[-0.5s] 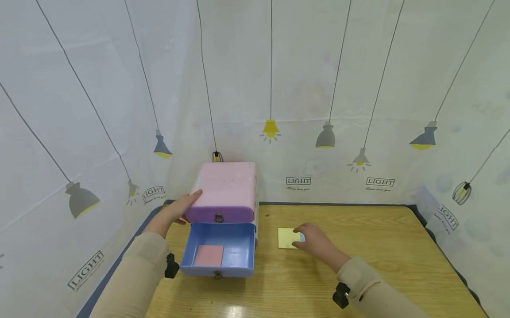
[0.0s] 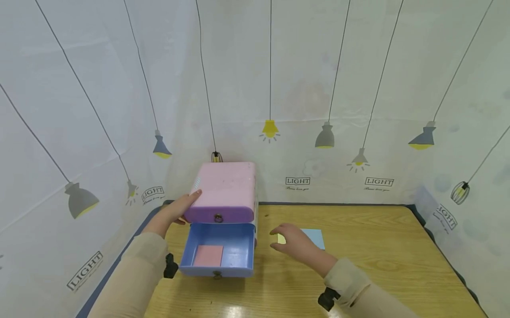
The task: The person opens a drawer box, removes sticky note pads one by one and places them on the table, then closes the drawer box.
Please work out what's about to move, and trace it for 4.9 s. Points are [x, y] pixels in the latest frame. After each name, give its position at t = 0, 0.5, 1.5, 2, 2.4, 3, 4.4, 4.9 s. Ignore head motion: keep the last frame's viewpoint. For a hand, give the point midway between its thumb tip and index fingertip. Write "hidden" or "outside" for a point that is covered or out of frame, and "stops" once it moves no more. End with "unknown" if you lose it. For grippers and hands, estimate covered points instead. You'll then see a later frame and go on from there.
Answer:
pink sticky note pad: [208, 256] [208, 256] [208, 256] [208, 256] [207, 256] [206, 255] [223, 247] [243, 240]
right hand: [271, 236] [247, 239] [223, 246] [217, 247] [216, 246] [219, 248] [233, 232] [253, 227]

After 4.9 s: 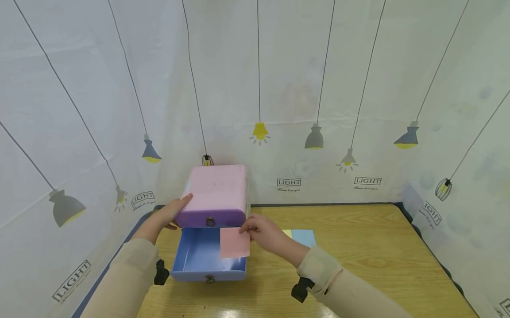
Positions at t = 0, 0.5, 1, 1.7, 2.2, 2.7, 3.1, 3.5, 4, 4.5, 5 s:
pink sticky note pad: [235, 243] [257, 240] [285, 242] [320, 245] [327, 245] [330, 245] [331, 247] [329, 246] [326, 241] stops
right hand: [245, 229] [266, 227] [291, 229] [323, 236] [331, 234] [333, 237] [328, 242] [326, 243] [324, 241] [322, 239] [319, 235]

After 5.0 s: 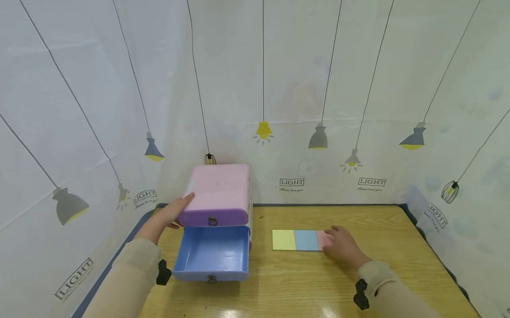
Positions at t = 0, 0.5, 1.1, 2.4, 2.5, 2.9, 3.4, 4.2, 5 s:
blue plastic drawer: [213, 254] [213, 254] [213, 254] [213, 255] [214, 255] [213, 255] [214, 251] [215, 238] [217, 231]
left hand: [194, 196] [194, 196] [194, 196] [194, 196] [194, 196] [193, 195] [185, 190] [193, 193] [203, 200]
right hand: [321, 236] [308, 235] [285, 240] [246, 270] [245, 271] [244, 270] [243, 257] [244, 240] [245, 227]

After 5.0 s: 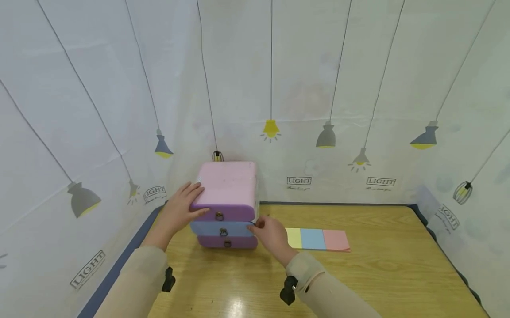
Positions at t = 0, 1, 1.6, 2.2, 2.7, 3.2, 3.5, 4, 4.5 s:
purple plastic drawer: [227, 242] [227, 242] [227, 242] [227, 241] [226, 244] [225, 249] [225, 254] [223, 258] [223, 260]
right hand: [252, 225] [234, 253] [232, 249] [231, 250] [232, 252] [232, 264] [231, 272] [229, 284] [227, 288]

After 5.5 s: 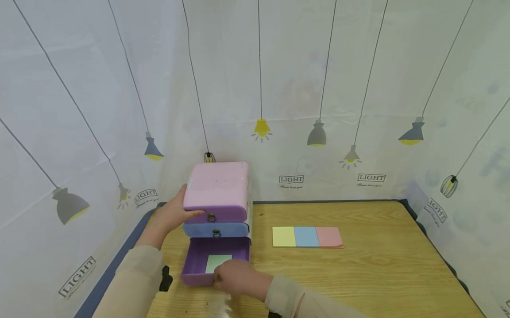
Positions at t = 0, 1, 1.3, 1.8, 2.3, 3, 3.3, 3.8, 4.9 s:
green sticky note pad: [218, 264] [217, 264] [217, 264] [216, 264] [214, 265] [231, 258] [247, 252] [272, 249] [317, 247]
right hand: [219, 279] [227, 262] [227, 262] [225, 255] [223, 258] [234, 248] [248, 244] [271, 243] [319, 245]

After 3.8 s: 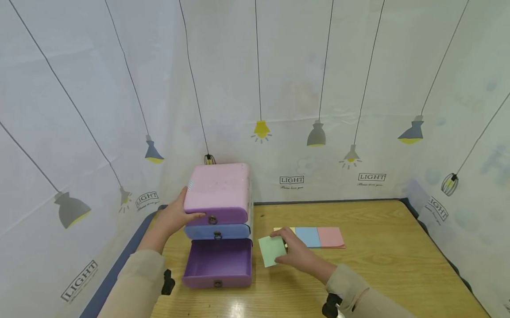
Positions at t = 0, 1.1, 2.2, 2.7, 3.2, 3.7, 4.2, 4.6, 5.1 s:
green sticky note pad: [273, 250] [319, 247] [356, 233] [360, 238] [356, 237] stops
right hand: [272, 243] [320, 245] [357, 232] [361, 235] [356, 236] [353, 237] [338, 233] [310, 240] [281, 249]

